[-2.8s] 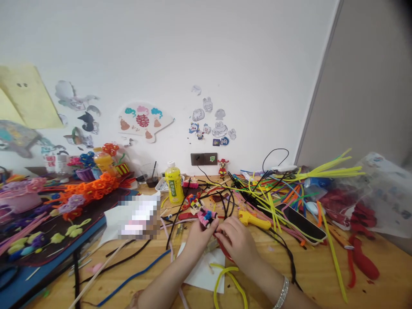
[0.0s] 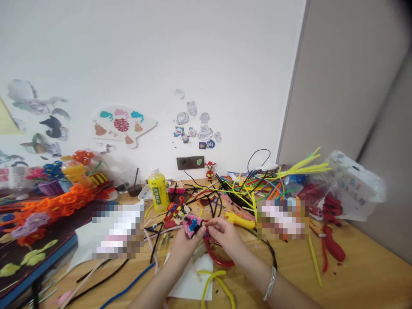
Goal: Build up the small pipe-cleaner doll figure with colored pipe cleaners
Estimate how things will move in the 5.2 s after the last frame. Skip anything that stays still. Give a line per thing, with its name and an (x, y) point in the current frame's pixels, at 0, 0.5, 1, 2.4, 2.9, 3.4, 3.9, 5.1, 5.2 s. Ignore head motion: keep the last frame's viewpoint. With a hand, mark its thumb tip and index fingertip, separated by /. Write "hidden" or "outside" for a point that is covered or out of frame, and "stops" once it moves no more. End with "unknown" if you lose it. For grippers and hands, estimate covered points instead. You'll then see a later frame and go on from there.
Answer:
pink and blue pipe-cleaner doll: (189, 223) (188, 222) (185, 222) (178, 211) (179, 210) (181, 213) (183, 216) (188, 220) (189, 221)
short black pipe-cleaner piece: hidden hidden hidden hidden hidden (211, 202) (207, 217) (206, 221) (207, 221)
left hand: (206, 226)/(201, 227) (206, 226)/(200, 227) (203, 223)/(197, 229) (190, 219)/(187, 216) (193, 222)/(190, 217) (196, 223)/(192, 216) (200, 223)/(199, 220) (207, 228)/(199, 231) (207, 228)/(200, 231)
right hand: (206, 227)/(206, 227) (208, 225)/(205, 226) (199, 235)/(203, 238) (218, 227)/(215, 230) (219, 222)/(217, 224) (215, 219)/(214, 223) (212, 224)/(209, 226) stops

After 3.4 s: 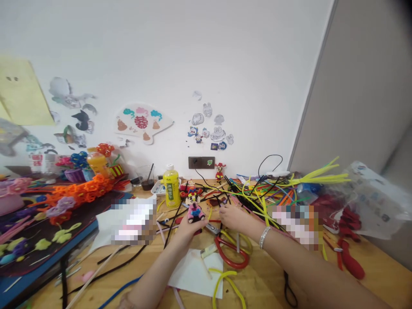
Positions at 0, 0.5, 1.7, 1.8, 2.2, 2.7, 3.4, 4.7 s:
pink and blue pipe-cleaner doll: (194, 209) (196, 212) (201, 217) stops
short black pipe-cleaner piece: (221, 203) (218, 217) (218, 220) (218, 221) (217, 220) (218, 221) (217, 224) (214, 228)
left hand: (208, 220)/(204, 214) (213, 221)/(211, 218) (219, 227)/(211, 229) (220, 227)/(212, 229) (219, 230)/(212, 229) (219, 231)/(212, 229) (216, 231)/(211, 228) (215, 229)/(209, 227)
right hand: (225, 220)/(223, 224) (222, 224)/(220, 226) (222, 222)/(221, 224) (221, 223)/(221, 225) (221, 222)/(219, 226) (219, 224)/(220, 227) (217, 225)/(220, 232) (215, 228)/(217, 231)

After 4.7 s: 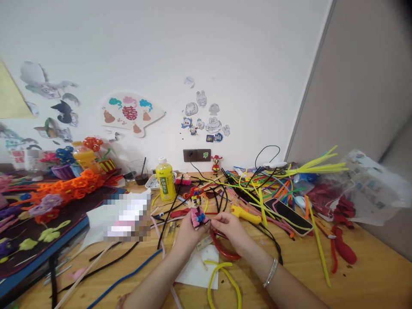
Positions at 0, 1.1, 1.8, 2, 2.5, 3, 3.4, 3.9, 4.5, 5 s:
left hand: (210, 222)/(204, 220) (217, 221)/(213, 225) (212, 222)/(208, 218) (211, 223)/(206, 220) (211, 221)/(207, 221) (209, 225)/(206, 222) (213, 223)/(207, 223) (211, 224)/(208, 220) (212, 227)/(208, 222) (212, 230)/(208, 226)

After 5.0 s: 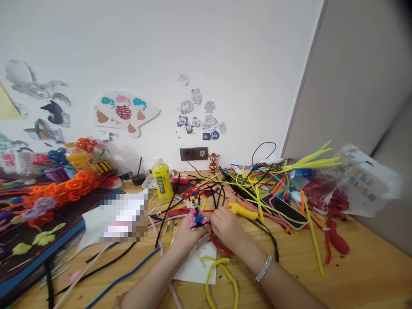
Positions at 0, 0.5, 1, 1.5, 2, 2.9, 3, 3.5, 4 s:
right hand: (211, 220)/(212, 227) (210, 215)/(211, 225) (208, 220)/(210, 227) (210, 217)/(211, 224) (214, 210)/(215, 217) (209, 214)/(210, 222) (210, 213)/(210, 222) (209, 215)/(209, 224) (209, 216)/(206, 223)

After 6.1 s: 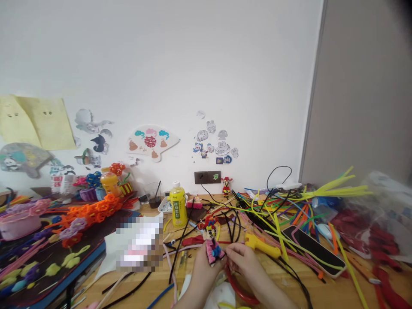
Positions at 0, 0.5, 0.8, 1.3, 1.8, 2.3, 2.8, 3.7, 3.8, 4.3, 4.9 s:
right hand: (225, 248)/(226, 257) (224, 249)/(225, 257) (222, 251)/(225, 256) (227, 252)/(221, 254) (231, 252)/(224, 251) (230, 252)/(228, 257) (231, 255)/(233, 266) (231, 247)/(231, 260) (230, 247)/(232, 260) (231, 244)/(232, 257) (230, 248)/(228, 253)

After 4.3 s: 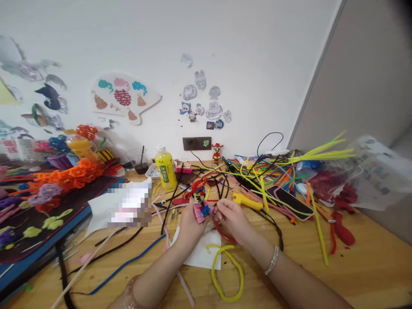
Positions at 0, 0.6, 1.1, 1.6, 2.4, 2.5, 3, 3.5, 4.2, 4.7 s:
pink and blue pipe-cleaner doll: (200, 205) (198, 202) (199, 201) (200, 201) (197, 201) (197, 202) (198, 202) (188, 197) (184, 194) (198, 202)
small pale lighter: (209, 228) (209, 228) (209, 228) (209, 228) (209, 228) (209, 228) (209, 228) (209, 228) (219, 213) (225, 203)
left hand: (212, 211)/(210, 211) (216, 208)/(209, 210) (219, 208)/(214, 212) (216, 209)/(210, 211) (210, 208)/(207, 209) (209, 208)/(207, 209) (210, 209)/(208, 209) (200, 200)/(197, 201) (193, 198)/(191, 198) (207, 206)/(205, 206)
right hand: (218, 203)/(219, 212) (217, 205)/(215, 209) (218, 203)/(218, 208) (217, 205)/(213, 205) (216, 204)/(213, 210) (216, 205)/(213, 209) (216, 204)/(213, 205) (220, 208)/(215, 207) unknown

